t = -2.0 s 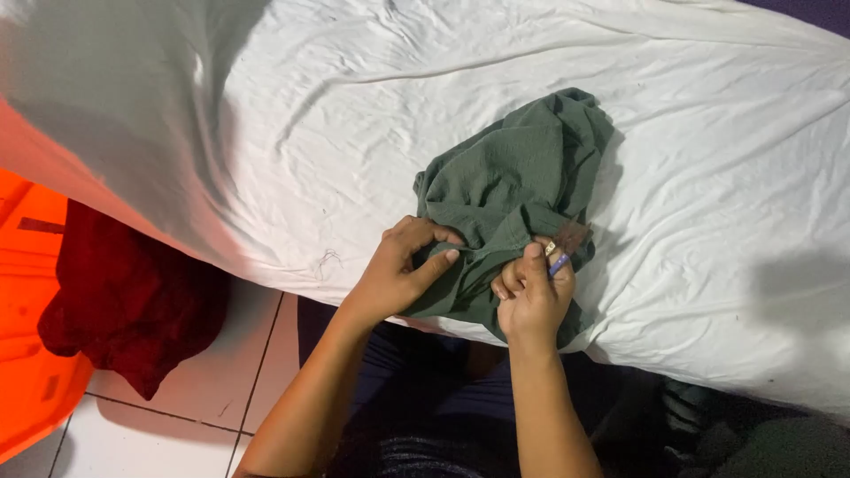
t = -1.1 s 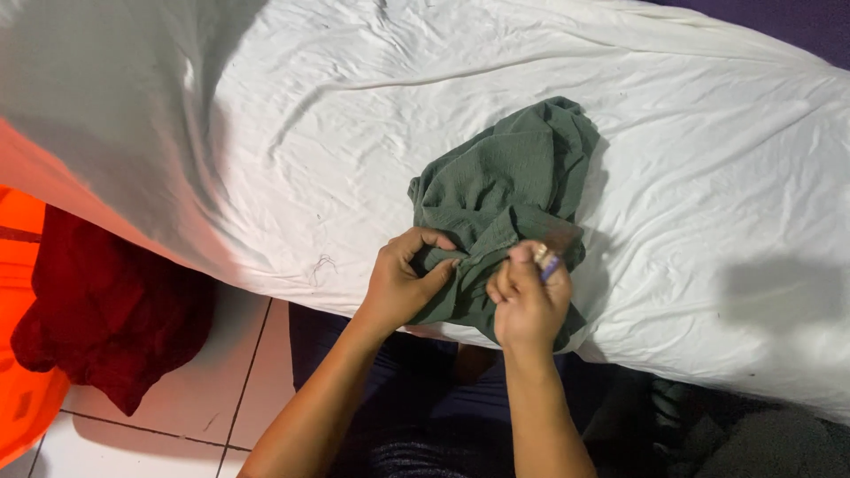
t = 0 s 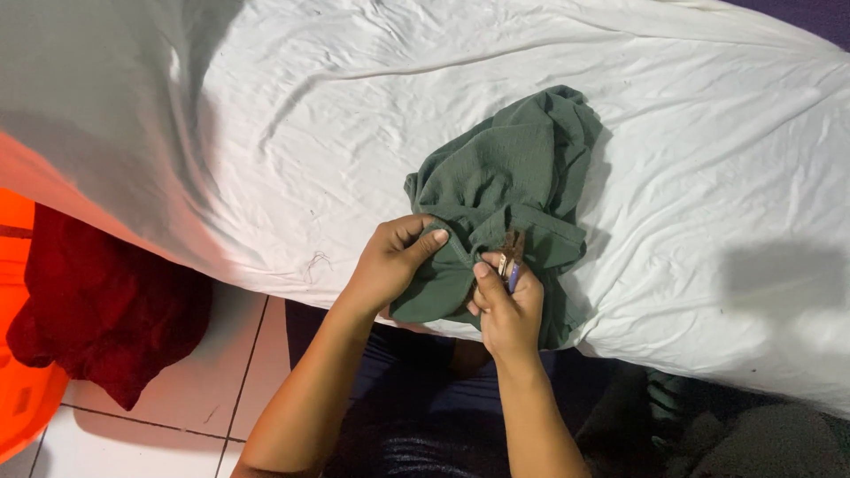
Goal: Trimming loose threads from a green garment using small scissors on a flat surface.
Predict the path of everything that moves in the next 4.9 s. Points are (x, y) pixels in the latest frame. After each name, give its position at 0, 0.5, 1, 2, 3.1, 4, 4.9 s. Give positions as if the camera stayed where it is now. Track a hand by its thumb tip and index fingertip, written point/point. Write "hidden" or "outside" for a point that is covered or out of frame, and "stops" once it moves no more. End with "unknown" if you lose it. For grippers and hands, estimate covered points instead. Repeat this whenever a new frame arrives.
small purple-handled thread scissors: (511, 260) (515, 256) (490, 289) (541, 294) (487, 297) (464, 293) (526, 266)
left hand: (441, 233)/(450, 237) (442, 237)/(450, 236) (430, 226)/(439, 229) (450, 258)/(455, 219) (444, 249)/(450, 225) (446, 253)/(452, 220) (463, 241)/(465, 272)
right hand: (478, 264)/(480, 261) (487, 261)/(481, 260) (461, 281)/(465, 282) (511, 279)/(502, 299) (470, 290)/(471, 295) (432, 290)/(449, 285) (492, 260)/(493, 265)

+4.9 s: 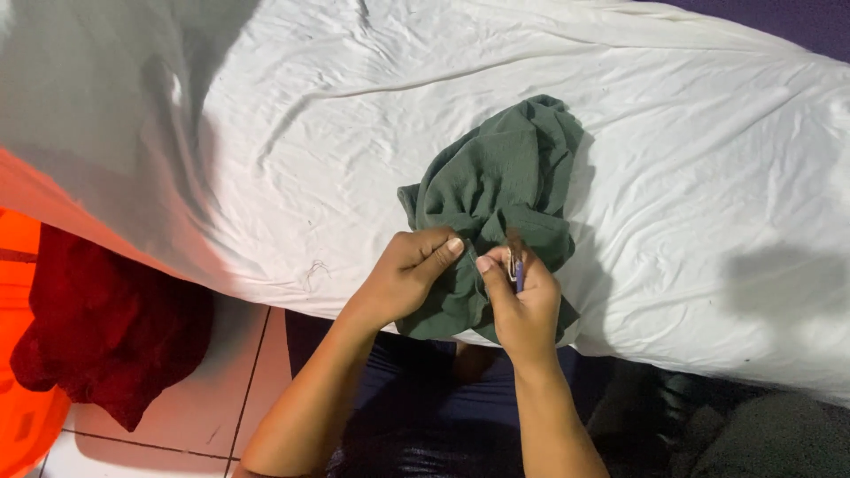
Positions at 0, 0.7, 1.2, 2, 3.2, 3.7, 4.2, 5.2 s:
small purple-handled thread scissors: (515, 262) (494, 264) (540, 252) (528, 257) (492, 282) (469, 294) (463, 300) (461, 298)
left hand: (454, 241)/(458, 270) (461, 252)/(467, 265) (460, 250)/(464, 269) (470, 264)/(477, 258) (468, 260)/(466, 261) (439, 252)/(437, 251) (437, 251)/(439, 252) (438, 256)/(441, 240)
right hand: (483, 258)/(484, 262) (457, 258)/(464, 252) (506, 245)/(500, 248) (495, 259)/(490, 251) (497, 298)/(498, 292) (485, 291)/(456, 305) (478, 301)/(449, 317) (476, 297)/(446, 312)

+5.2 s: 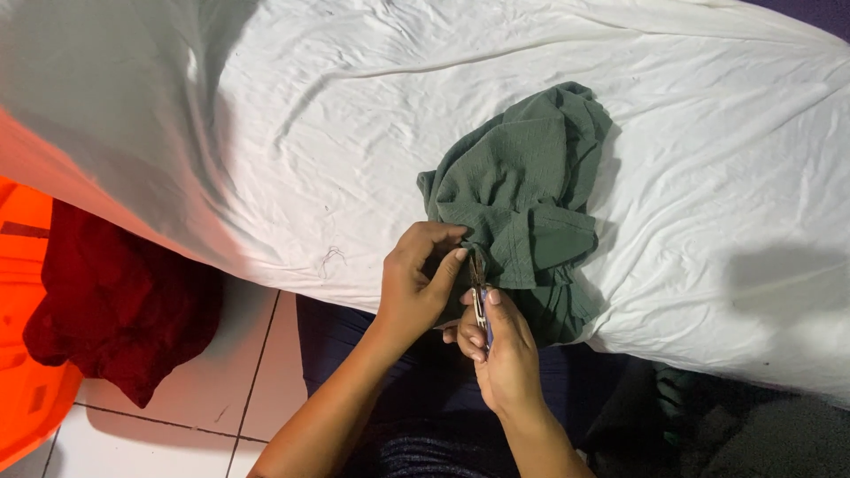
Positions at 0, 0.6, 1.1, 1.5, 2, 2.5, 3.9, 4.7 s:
left hand: (460, 249)/(463, 232) (465, 246)/(466, 247) (465, 253)/(467, 258) (465, 260)/(467, 256) (464, 253)/(466, 231) (460, 252)/(465, 253) (451, 242)/(456, 248) (450, 242)/(457, 250)
right hand: (496, 292)/(463, 306) (496, 290)/(464, 304) (490, 284)/(468, 303) (487, 280)/(466, 298) (501, 295)/(468, 308) (495, 290)/(466, 306) (497, 286)/(468, 300) (490, 275)/(465, 294)

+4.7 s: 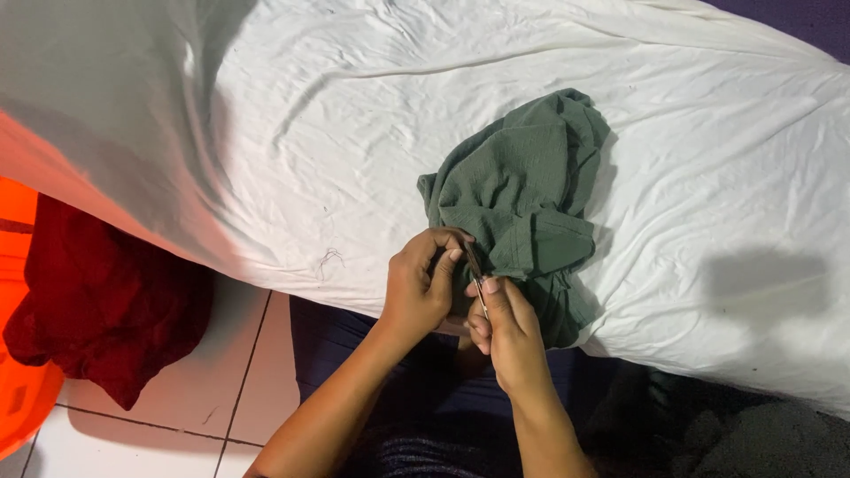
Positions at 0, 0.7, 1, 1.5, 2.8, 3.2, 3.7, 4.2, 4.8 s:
small purple-handled thread scissors: (479, 281) (487, 280) (487, 282) (491, 291) (520, 246) (501, 284) (492, 291) (488, 276) (492, 281)
left hand: (453, 246)/(459, 254) (461, 246)/(466, 255) (476, 254)/(468, 243) (454, 245)/(464, 239) (473, 245)/(473, 249) (469, 242)/(473, 249) (472, 244)/(474, 249) (471, 250)/(475, 260) (457, 244)/(464, 254)
right hand: (491, 279)/(465, 298) (496, 278)/(471, 285) (501, 277)/(471, 285) (507, 286)/(477, 302) (493, 252)/(488, 253) (508, 296)/(483, 311) (503, 289)/(476, 309) (503, 268)/(477, 283) (507, 276)/(474, 295)

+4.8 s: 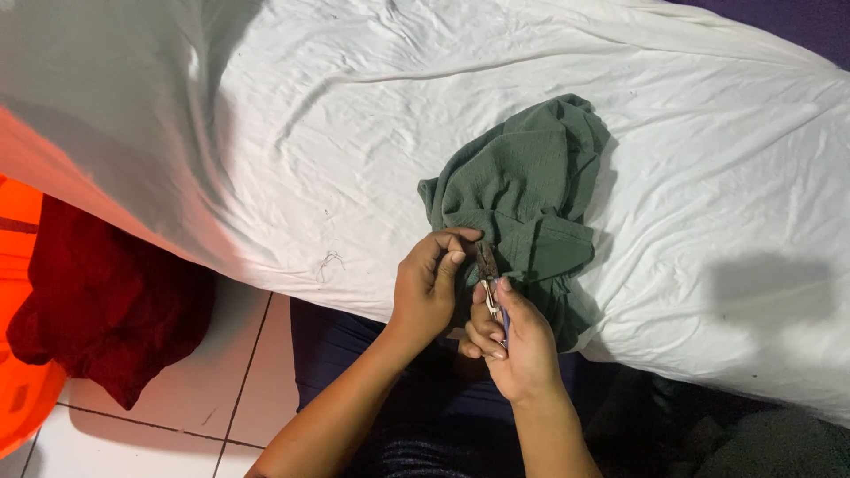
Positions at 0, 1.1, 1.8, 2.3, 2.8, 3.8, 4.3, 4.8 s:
small purple-handled thread scissors: (490, 284) (501, 302) (500, 307) (489, 302) (485, 297) (480, 295) (482, 297) (485, 288)
left hand: (455, 247)/(462, 257) (466, 260)/(476, 250) (475, 251)/(476, 258) (469, 252)/(473, 261) (468, 252)/(472, 258) (463, 243)/(465, 251) (464, 240)/(466, 246) (472, 242)/(474, 250)
right hand: (505, 279)/(472, 299) (516, 298)/(483, 314) (516, 301)/(482, 320) (504, 293)/(476, 314) (500, 288)/(472, 309) (495, 289)/(462, 311) (492, 291)/(461, 308) (494, 280)/(457, 308)

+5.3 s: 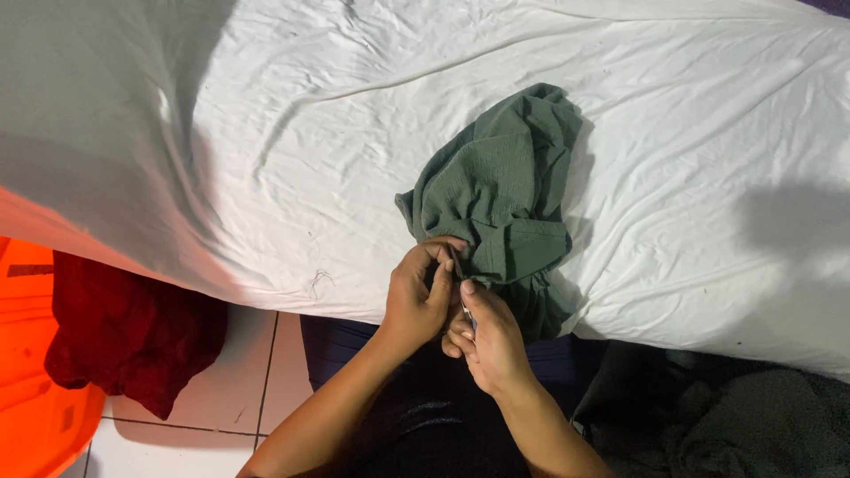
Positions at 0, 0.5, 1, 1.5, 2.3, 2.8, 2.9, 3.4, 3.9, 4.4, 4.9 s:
green garment: (493, 210) (489, 211) (493, 213) (492, 221) (490, 227) (488, 230) (488, 230) (488, 232) (487, 222) stops
small purple-handled thread scissors: (461, 283) (484, 284) (499, 263) (555, 238) (594, 230) (658, 224) (654, 226) (705, 240) (612, 227) (620, 218) (627, 209)
left hand: (446, 259)/(451, 267) (437, 252)/(442, 263) (421, 252)/(433, 279) (440, 249)/(444, 249) (456, 272)/(446, 276) (408, 241)/(396, 239) (418, 264)/(405, 242) (360, 235)/(357, 241) (456, 249)/(443, 196) (409, 190)/(431, 211) (446, 236)/(443, 240)
right hand: (466, 280)/(461, 315) (495, 279)/(470, 294) (472, 266)/(478, 263) (523, 243)/(515, 238) (560, 228)/(559, 233) (623, 224)/(612, 233) (618, 222)/(612, 229) (667, 228)/(656, 242) (586, 224)/(578, 230) (593, 220)/(585, 229) (599, 208)/(591, 218)

